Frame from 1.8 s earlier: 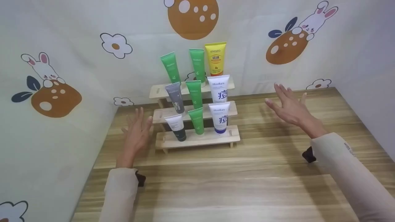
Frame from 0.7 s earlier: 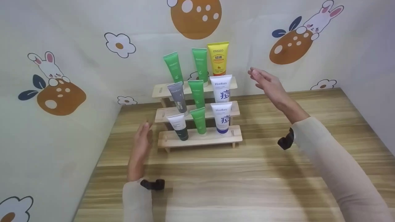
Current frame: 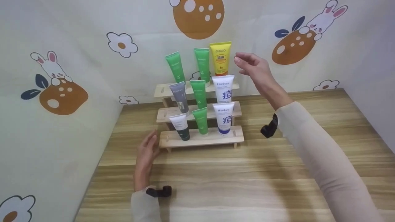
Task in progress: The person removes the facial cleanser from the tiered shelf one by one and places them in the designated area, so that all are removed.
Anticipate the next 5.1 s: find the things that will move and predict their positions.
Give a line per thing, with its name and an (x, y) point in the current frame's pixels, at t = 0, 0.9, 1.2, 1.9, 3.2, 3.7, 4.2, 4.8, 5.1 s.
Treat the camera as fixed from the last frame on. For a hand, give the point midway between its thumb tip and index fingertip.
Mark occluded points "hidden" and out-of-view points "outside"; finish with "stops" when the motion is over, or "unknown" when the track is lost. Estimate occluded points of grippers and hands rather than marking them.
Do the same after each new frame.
yellow cleanser tube: (221, 62) (221, 62) (221, 62) (230, 61) (265, 80) (266, 92) (259, 106) (259, 112) (258, 112)
left hand: (153, 135) (159, 141) stops
right hand: (233, 59) (226, 57) (223, 58) (230, 55) (266, 72) (267, 84) (259, 98) (260, 103) (259, 104)

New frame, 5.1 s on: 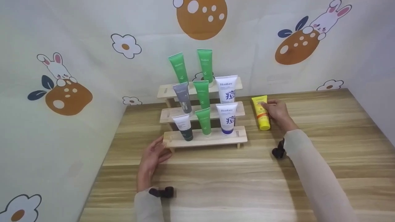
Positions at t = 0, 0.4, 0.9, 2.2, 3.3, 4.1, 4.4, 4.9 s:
green cleanser tube: (206, 66) (206, 66) (206, 66) (206, 66) (208, 66) (209, 66) (215, 63) (236, 57)
right hand: (262, 104) (264, 105) (272, 98) (236, 53) (206, 57) (206, 59) (213, 55) (235, 46)

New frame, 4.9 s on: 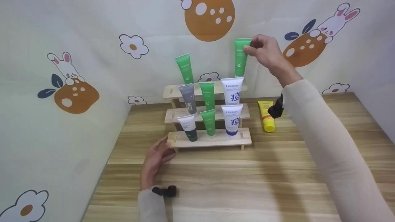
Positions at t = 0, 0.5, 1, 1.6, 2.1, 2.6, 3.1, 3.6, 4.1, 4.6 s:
green cleanser tube: (241, 59) (266, 61) (277, 65) (287, 81) (284, 96) (283, 105) (280, 112) (280, 115) stops
right hand: (241, 49) (266, 47) (278, 52) (285, 67) (285, 82) (283, 92) (281, 99) (280, 104) (280, 105) (283, 103)

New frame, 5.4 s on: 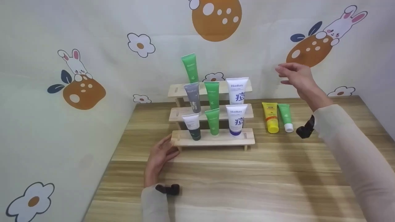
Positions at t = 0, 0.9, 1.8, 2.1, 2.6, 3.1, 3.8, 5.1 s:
green cleanser tube: (191, 69) (191, 69) (191, 69) (191, 69) (191, 69) (192, 70) (202, 62) (257, 70)
right hand: (273, 69) (228, 46) (195, 52) (191, 53) (185, 59) (190, 66) (200, 54) (258, 59)

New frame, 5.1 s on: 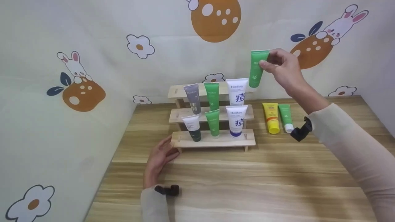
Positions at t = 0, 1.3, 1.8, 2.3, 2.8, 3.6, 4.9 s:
green cleanser tube: (257, 70) (294, 97) (300, 105) (300, 111) (299, 114) stops
right hand: (258, 60) (294, 86) (301, 92) (302, 98) (300, 104) (303, 103) (250, 82)

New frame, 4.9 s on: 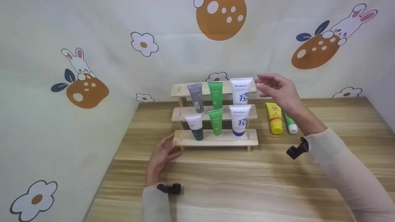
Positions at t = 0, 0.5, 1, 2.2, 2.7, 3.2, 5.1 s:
white cleanser tube with blue band: (241, 93) (241, 93) (241, 93) (278, 88) (303, 94) (326, 95) hidden
right hand: (254, 82) (243, 89) (241, 91) (280, 80) (306, 84) (328, 84) unknown

